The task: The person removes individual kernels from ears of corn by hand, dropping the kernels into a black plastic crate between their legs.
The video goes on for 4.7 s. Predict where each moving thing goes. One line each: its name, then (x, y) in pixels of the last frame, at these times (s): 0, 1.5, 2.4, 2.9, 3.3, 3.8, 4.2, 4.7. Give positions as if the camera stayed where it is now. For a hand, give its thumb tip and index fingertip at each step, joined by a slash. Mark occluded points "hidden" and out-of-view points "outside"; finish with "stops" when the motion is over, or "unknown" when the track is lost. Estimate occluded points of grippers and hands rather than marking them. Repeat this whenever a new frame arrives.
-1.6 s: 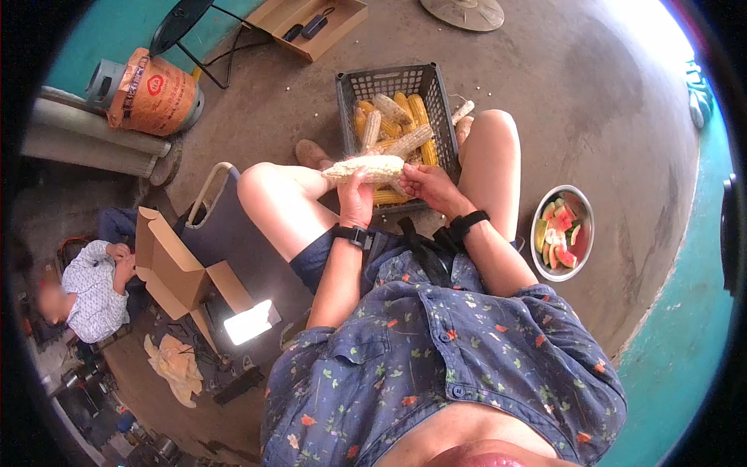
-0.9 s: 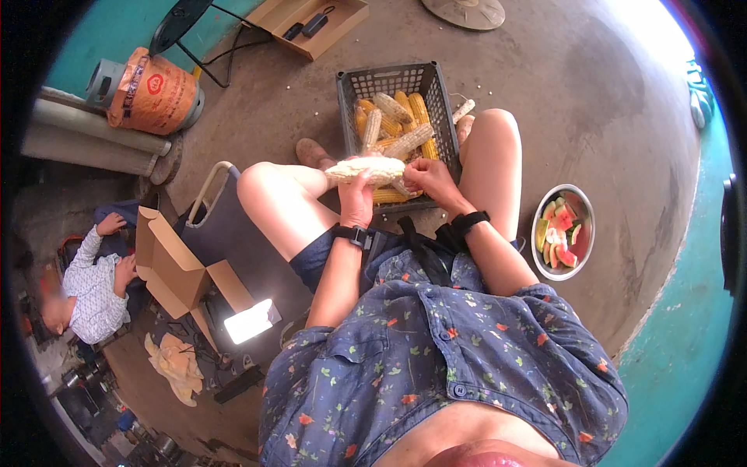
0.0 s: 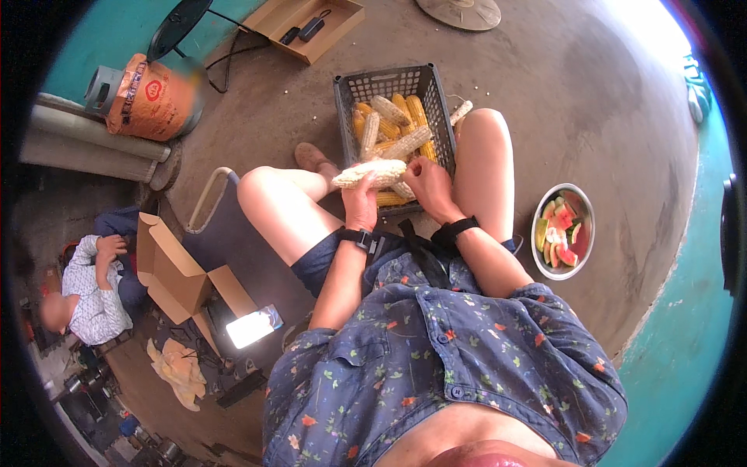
pale white ear of corn: (370, 174) (367, 174) (363, 153) (354, 116) (361, 120) (356, 119) (354, 117) (348, 117)
left hand: (374, 169)/(366, 157) (362, 161)/(370, 156) (363, 152)/(365, 136) (342, 108)/(355, 105) (344, 106)/(365, 106) (343, 106)/(361, 104) (343, 111)/(353, 103) (340, 116)/(348, 100)
right hand: (410, 168)/(414, 168) (403, 167)/(405, 156) (408, 145)/(414, 139) (389, 120)/(390, 124) (398, 118)/(395, 122) (417, 96)/(411, 98) (401, 109)/(402, 110) (402, 109)/(399, 108)

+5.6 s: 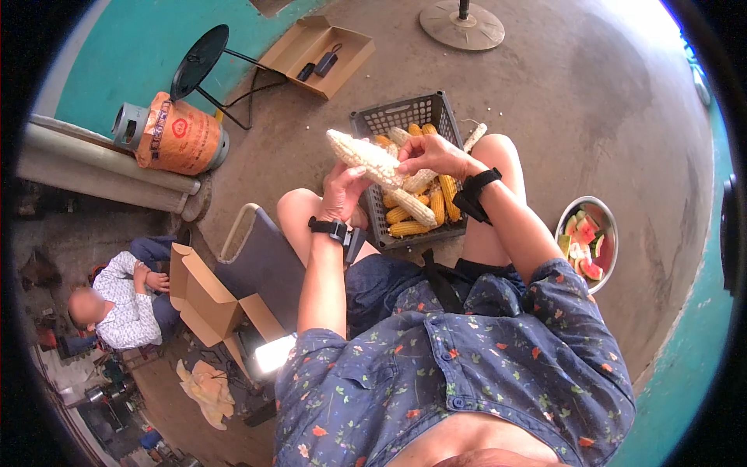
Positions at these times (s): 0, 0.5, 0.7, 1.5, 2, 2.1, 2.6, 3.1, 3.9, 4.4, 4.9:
pale white ear of corn: (366, 159) (365, 156) (364, 155) (367, 155) (351, 153) (351, 153) (351, 153) (358, 153) (363, 153) (361, 154) (348, 153)
left hand: (363, 164)/(366, 137) (360, 159)/(364, 145) (360, 157)/(363, 144) (370, 156)/(366, 141) (343, 152)/(352, 141) (343, 153)/(353, 141) (343, 156)/(353, 141) (355, 160)/(356, 136) (369, 164)/(358, 133) (367, 165)/(356, 135) (340, 156)/(346, 142)
right hand: (402, 165)/(403, 160) (406, 156)/(406, 154) (404, 151)/(406, 148) (404, 153)/(407, 150) (405, 136)/(406, 137) (408, 137)/(408, 136) (412, 132)/(404, 120) (399, 143)/(396, 136) (401, 144)/(404, 144) (399, 152)/(402, 150) (405, 135)/(403, 134)

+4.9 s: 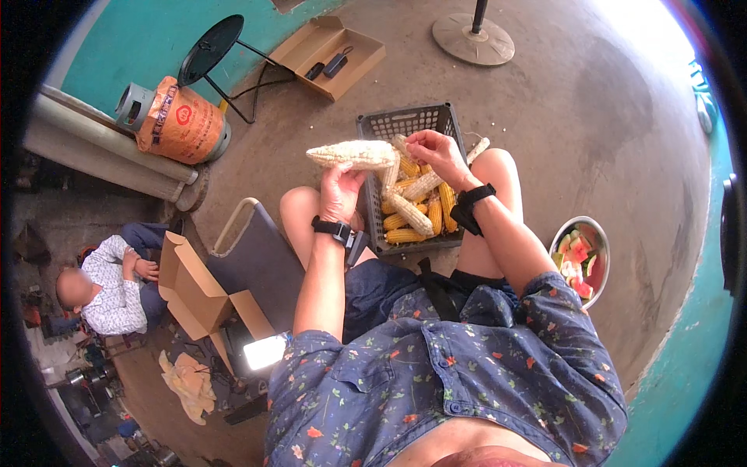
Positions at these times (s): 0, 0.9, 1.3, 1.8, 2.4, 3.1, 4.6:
left hand: (345, 158)/(352, 144) (363, 155)/(360, 139) (367, 155)/(366, 140) (370, 156)/(367, 139) (352, 150)/(357, 140) (367, 154)/(366, 140) (360, 152)/(361, 139)
right hand: (412, 142)/(410, 142) (402, 155)/(400, 144) (404, 157)/(408, 154) (404, 161)/(407, 159) (412, 145)/(411, 138) (399, 158)/(404, 154) (409, 146)/(405, 142)

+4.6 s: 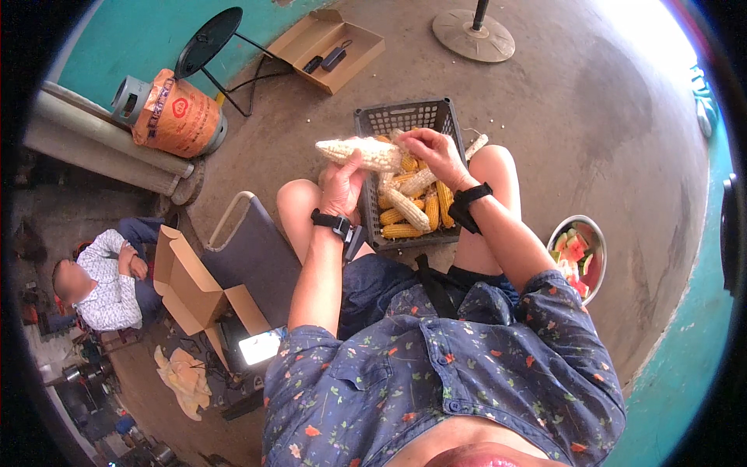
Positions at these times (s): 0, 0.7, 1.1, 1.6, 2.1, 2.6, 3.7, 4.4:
left hand: (357, 146)/(358, 133) (359, 146)/(361, 134) (362, 148)/(363, 136) (365, 150)/(366, 137) (361, 148)/(369, 140) (361, 147)/(370, 140) (364, 147)/(371, 141) (356, 147)/(361, 141)
right hand: (407, 141)/(403, 137) (403, 147)/(401, 141) (401, 153)/(402, 146) (399, 156)/(406, 152) (399, 155)/(403, 153) (398, 153)/(404, 151) (398, 154)/(406, 153) (410, 143)/(412, 136)

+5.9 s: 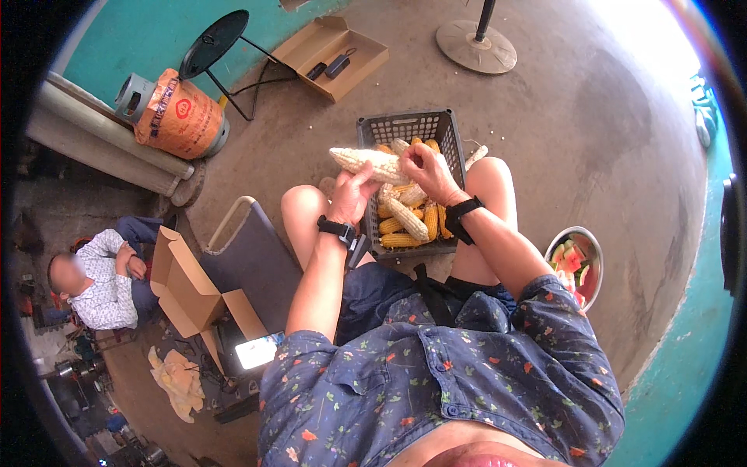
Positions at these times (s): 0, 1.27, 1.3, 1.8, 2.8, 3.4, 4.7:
left hand: (370, 157)/(378, 151) (365, 164)/(363, 144) stops

